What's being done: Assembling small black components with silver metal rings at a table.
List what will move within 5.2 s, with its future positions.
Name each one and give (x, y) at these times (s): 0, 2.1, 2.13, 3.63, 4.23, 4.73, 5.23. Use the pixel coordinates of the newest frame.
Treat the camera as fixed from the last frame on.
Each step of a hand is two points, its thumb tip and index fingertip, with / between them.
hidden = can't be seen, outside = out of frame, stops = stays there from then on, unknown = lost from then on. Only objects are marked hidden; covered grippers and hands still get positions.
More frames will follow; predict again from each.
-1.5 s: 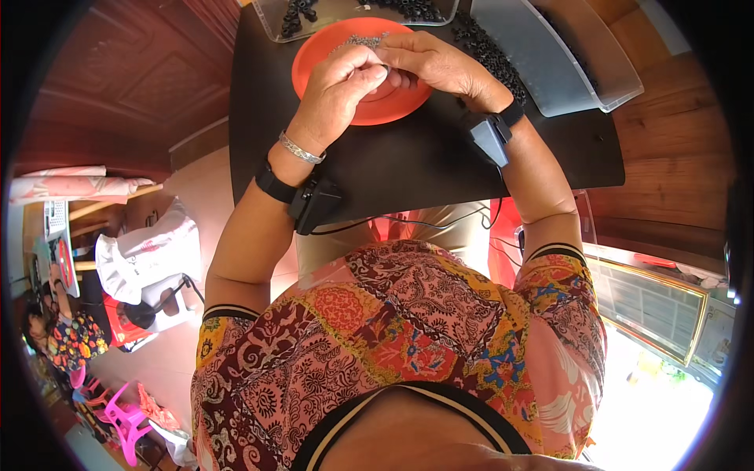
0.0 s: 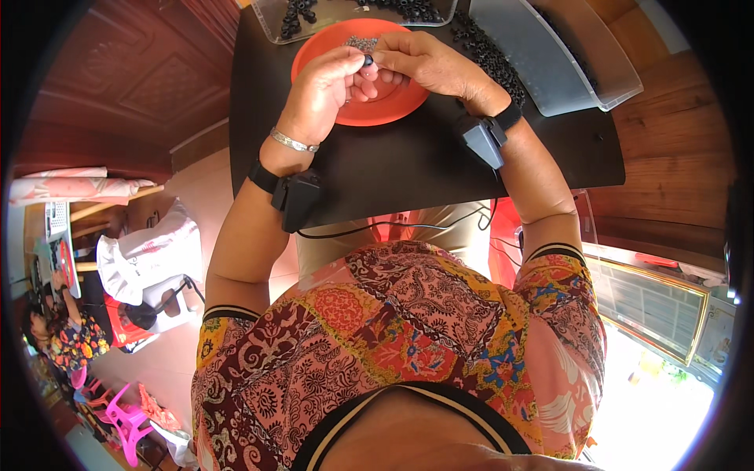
round black plastic housing: (368, 60) (367, 53) (368, 53) (381, 71) (383, 74) (370, 64) (359, 56)
tiny silver metal ring: hidden (381, 42) (380, 42) hidden hidden (374, 65) hidden
left hand: (353, 55)/(371, 67) (359, 54)/(364, 55) (364, 58)/(367, 58) (380, 75)/(375, 72) (380, 79)/(376, 79) (364, 63)/(368, 73) (350, 48)/(358, 56)
right hand: (376, 59)/(375, 71) (388, 35)/(383, 44) (387, 36)/(382, 45) (380, 48)/(378, 62) (383, 60)/(382, 79) (374, 60)/(374, 73) (379, 55)/(374, 57)

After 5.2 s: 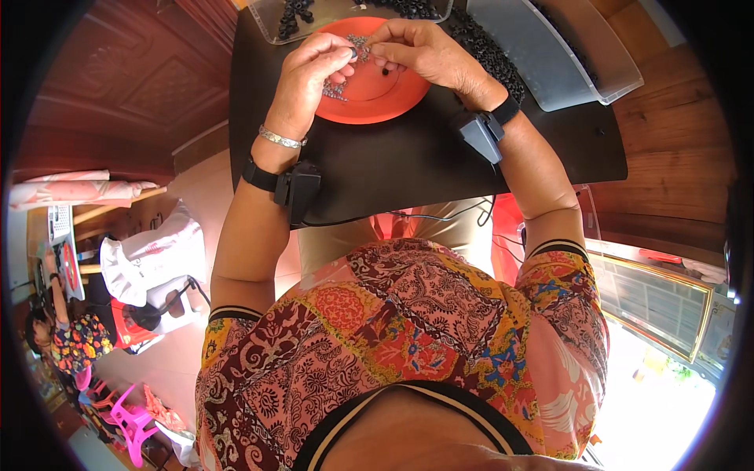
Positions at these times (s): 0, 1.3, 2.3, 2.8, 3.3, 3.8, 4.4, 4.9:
round black plastic housing: (352, 54) (352, 50) (315, 36) (337, 43) (353, 49) (350, 47) (360, 56) (364, 58)
small black plastic insert: (385, 72) hidden hidden hidden hidden hidden (374, 44) (368, 49)
left hand: (343, 46)/(352, 54) (339, 48)/(361, 58) (299, 36)/(322, 42) (320, 41)/(342, 50) (336, 48)/(359, 60) (333, 46)/(358, 58) (346, 51)/(370, 64) (348, 55)/(371, 69)
right hand: (373, 53)/(368, 54) (368, 56)/(357, 38) (396, 72)/(383, 60) (395, 74)/(394, 66) (387, 60)/(385, 53) (378, 48)/(364, 47) (381, 44)/(365, 40) (377, 53)/(361, 45)

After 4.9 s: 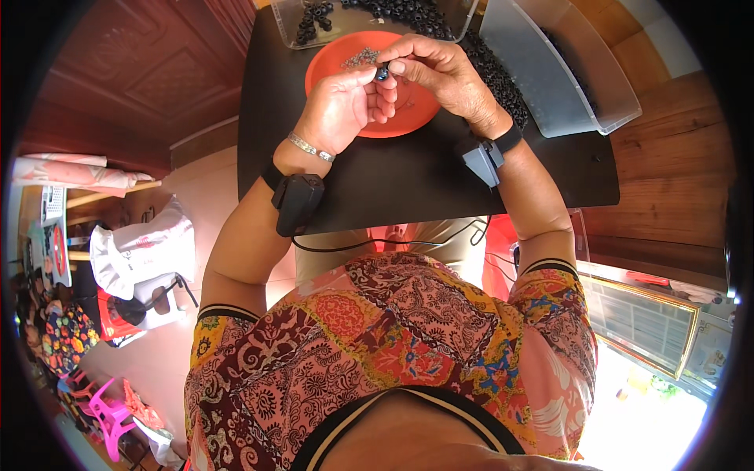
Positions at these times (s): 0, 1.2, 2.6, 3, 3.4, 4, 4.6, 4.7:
round black plastic housing: (382, 73) (378, 72) (365, 70) (366, 69) (368, 70) (340, 54) hidden hidden
small black plastic insert: (386, 65) hidden (374, 84) (378, 84) (375, 90) (376, 113) stops
left hand: (366, 68)/(387, 84) (361, 68)/(382, 81) (366, 73)/(363, 68) (366, 72)/(362, 68) (366, 73)/(363, 67) (332, 55)/(344, 56) (370, 73)/(369, 67) (372, 72)/(369, 68)
right hand: (395, 69)/(380, 60) (389, 70)/(378, 60) (377, 78)/(369, 81) (380, 76)/(371, 78) (378, 80)/(369, 83) (381, 75)/(375, 77) (384, 74)/(380, 84) (386, 72)/(381, 85)

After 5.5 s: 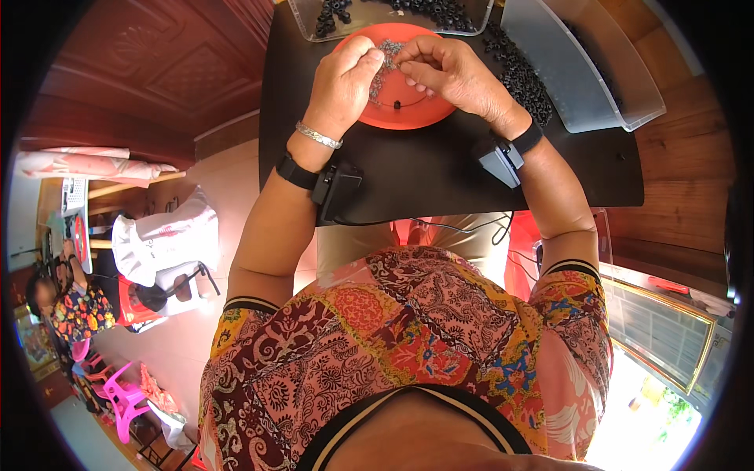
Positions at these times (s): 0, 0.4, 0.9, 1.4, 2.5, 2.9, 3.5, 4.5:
round black plastic housing: hidden (366, 73) (376, 59) (385, 61) (391, 70) (387, 64) (392, 62) (368, 44)
left hand: (378, 53)/(371, 63) (361, 53)/(375, 55) (371, 62)/(387, 52) (374, 55)/(395, 53) (384, 61)/(394, 68) (374, 54)/(393, 61) (380, 53)/(399, 64) (361, 42)/(377, 50)
right hand: (404, 68)/(397, 66) (406, 59)/(407, 53) (412, 57)/(410, 52) (410, 57)/(411, 50) (409, 72)/(402, 59) (404, 69)/(392, 48) (403, 65)/(398, 48) (412, 75)/(411, 64)

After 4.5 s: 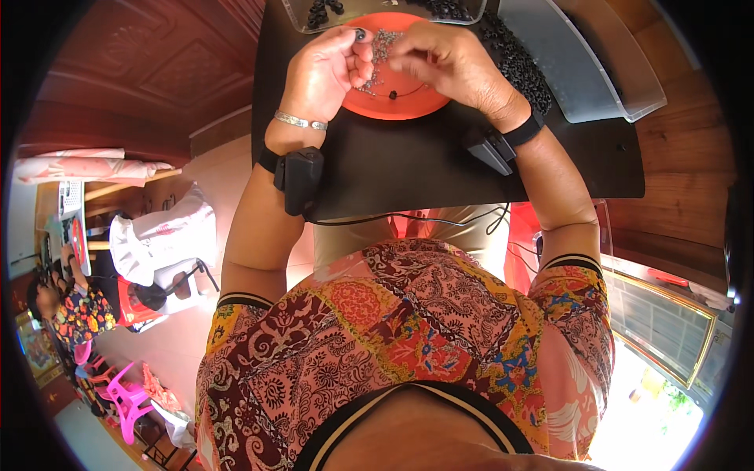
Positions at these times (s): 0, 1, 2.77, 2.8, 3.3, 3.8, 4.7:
round black plastic housing: (359, 34) (366, 36) (382, 46) (382, 46) (396, 55) (398, 58) (401, 62)
small black plastic insert: (392, 94) hidden (402, 47) (402, 46) (402, 47) (401, 49) hidden
left hand: (351, 32)/(369, 40) (355, 34)/(376, 42) (368, 40)/(391, 52) (369, 40)/(391, 52) (386, 50)/(402, 60) (389, 52)/(401, 64) (390, 53)/(405, 67)
right hand: (406, 64)/(404, 53) (399, 96)/(389, 91) (409, 52)/(399, 42) (410, 52)/(400, 42) (413, 50)/(400, 39) (412, 56)/(400, 45) (410, 55)/(397, 47)

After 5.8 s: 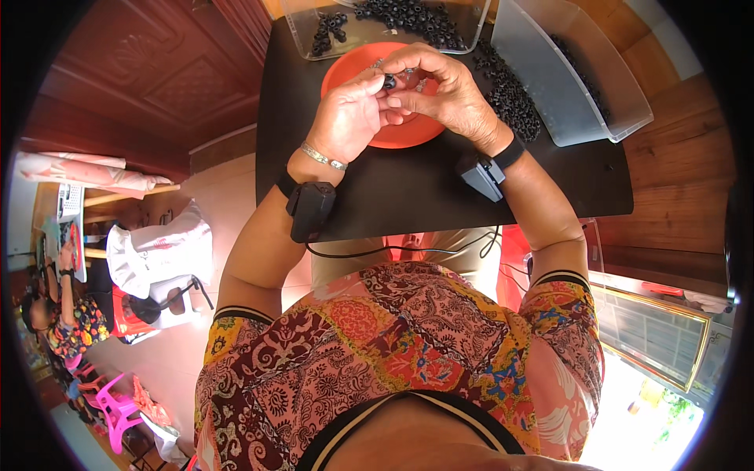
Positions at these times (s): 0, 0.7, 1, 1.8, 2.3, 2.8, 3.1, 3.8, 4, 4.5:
left hand: (376, 75)/(398, 75) (374, 75)/(394, 79) (374, 76)/(394, 80) (375, 76)/(398, 79) (375, 77)/(397, 78) (374, 77)/(398, 77) (375, 79)/(400, 74) (375, 64)/(387, 69) (365, 53)/(374, 56) (395, 49)/(403, 53)
right hand: (392, 99)/(387, 74) (390, 98)/(389, 71) (390, 97)/(389, 71) (390, 98)/(395, 77) (391, 93)/(399, 72) (389, 99)/(396, 75) (393, 96)/(392, 77) (575, 23)/(588, 7) (512, 67)/(519, 51) (511, 151)/(514, 144)

